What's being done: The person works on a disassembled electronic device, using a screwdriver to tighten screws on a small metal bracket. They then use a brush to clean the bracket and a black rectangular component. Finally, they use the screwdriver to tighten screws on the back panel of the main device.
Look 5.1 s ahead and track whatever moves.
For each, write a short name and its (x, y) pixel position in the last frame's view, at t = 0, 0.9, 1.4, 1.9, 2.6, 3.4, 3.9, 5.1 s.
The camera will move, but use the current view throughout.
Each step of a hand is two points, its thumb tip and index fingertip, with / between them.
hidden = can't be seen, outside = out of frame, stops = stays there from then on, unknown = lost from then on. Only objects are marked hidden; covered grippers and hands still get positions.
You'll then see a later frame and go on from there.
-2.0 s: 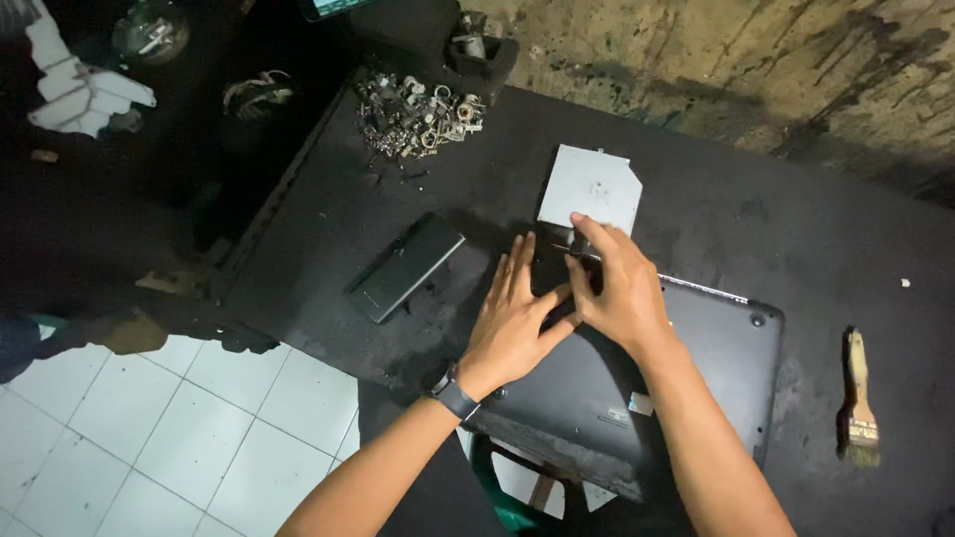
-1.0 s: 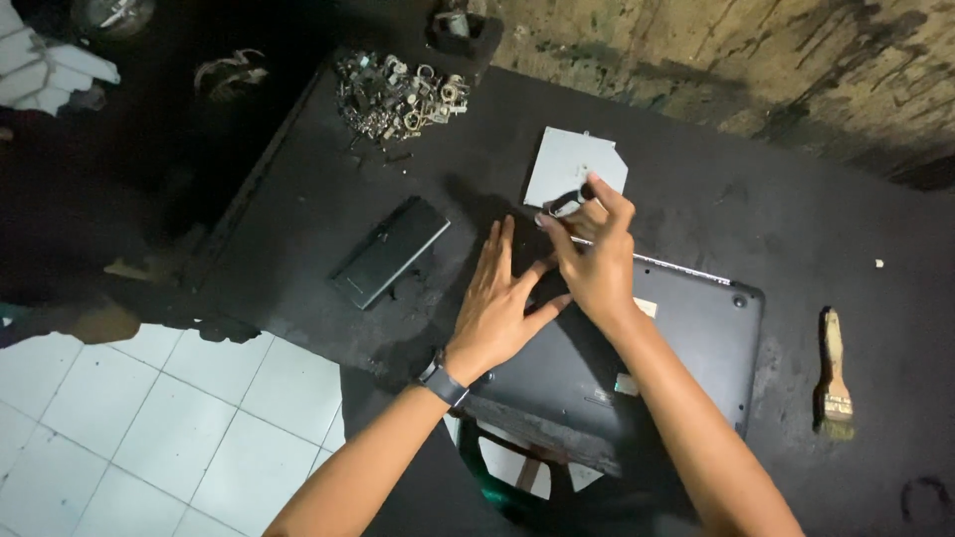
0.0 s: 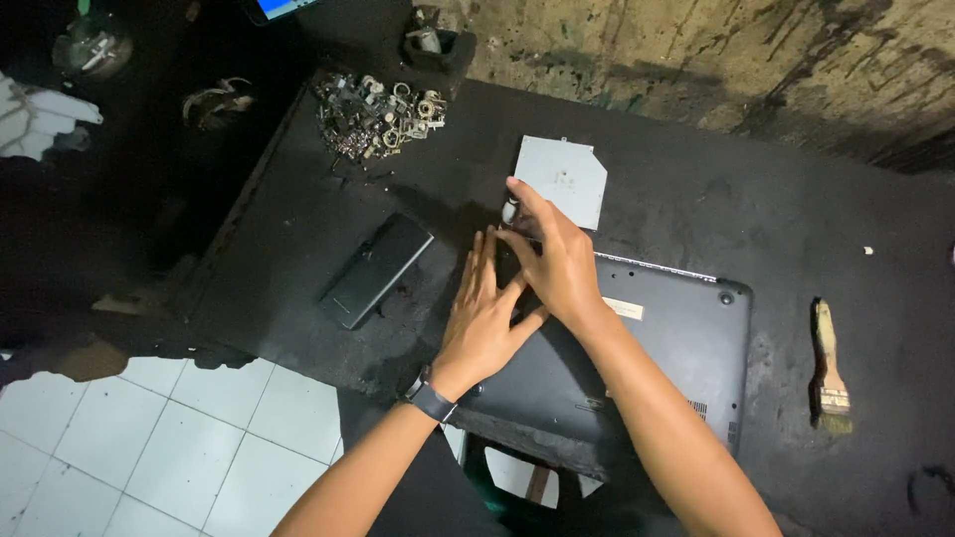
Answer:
black and silver screwdriver: (510, 210) (508, 219) (505, 217) (544, 336) (477, 393) (458, 409) (497, 351) (509, 297)
left hand: (549, 312)/(534, 262) (547, 308)/(533, 257) (547, 313)/(533, 265) (524, 291)/(537, 269) (523, 294)/(535, 273) (473, 376)/(522, 263) stops
right hand: (505, 236)/(512, 182) (506, 236)/(506, 186) (507, 236)/(518, 185) (521, 355)/(583, 298) (465, 401)/(484, 373) (456, 408)/(454, 411) (473, 364)/(512, 327) (498, 317)/(539, 272)

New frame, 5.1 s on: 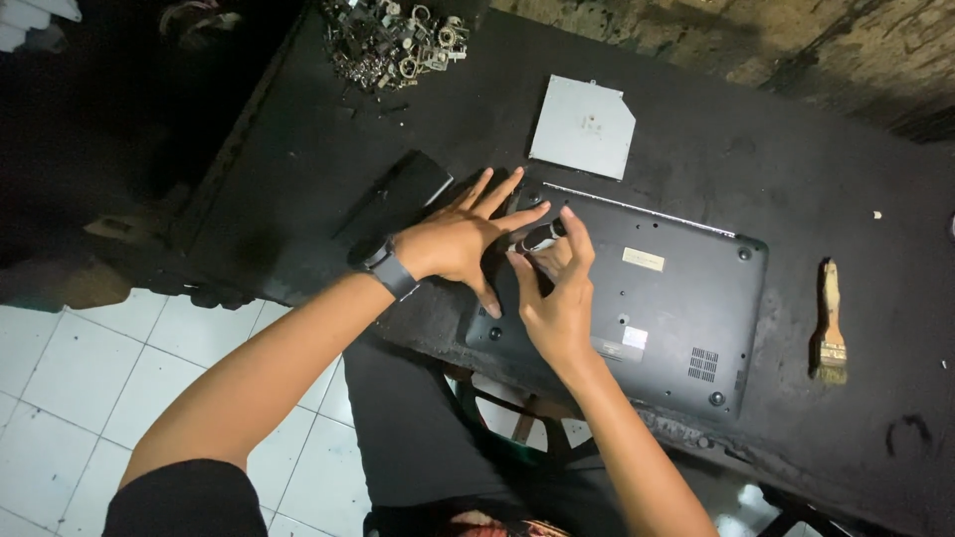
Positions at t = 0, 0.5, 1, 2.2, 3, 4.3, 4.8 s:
black and silver screwdriver: (537, 239) (497, 256) (533, 256) (593, 371) (695, 322) (748, 350) (735, 402)
right hand: (522, 260)/(573, 213) (495, 266)/(496, 229) (516, 269)/(542, 235) (592, 378)/(607, 374) (663, 329)/(740, 319) (707, 352)/(802, 353) (703, 409)/(779, 408)

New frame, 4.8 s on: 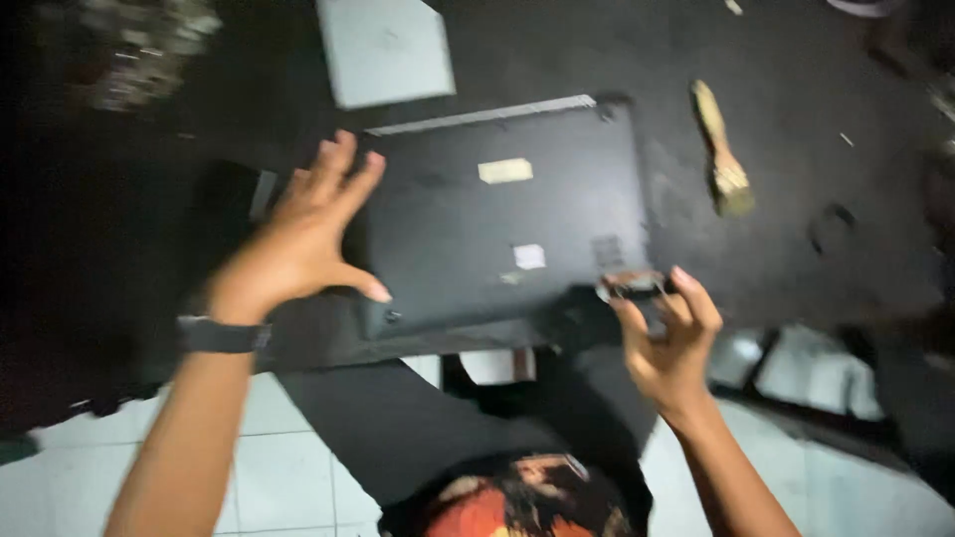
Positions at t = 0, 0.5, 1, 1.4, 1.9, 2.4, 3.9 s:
black and silver screwdriver: (634, 289) (607, 298) (605, 296) (606, 305) (653, 304) (730, 288) (683, 292)
right hand: (613, 305)/(670, 281) (594, 313)/(629, 294) (591, 308)/(631, 288) (596, 315)/(630, 293) (625, 305)/(688, 299) (690, 296)/(793, 280) (653, 299)/(717, 298)

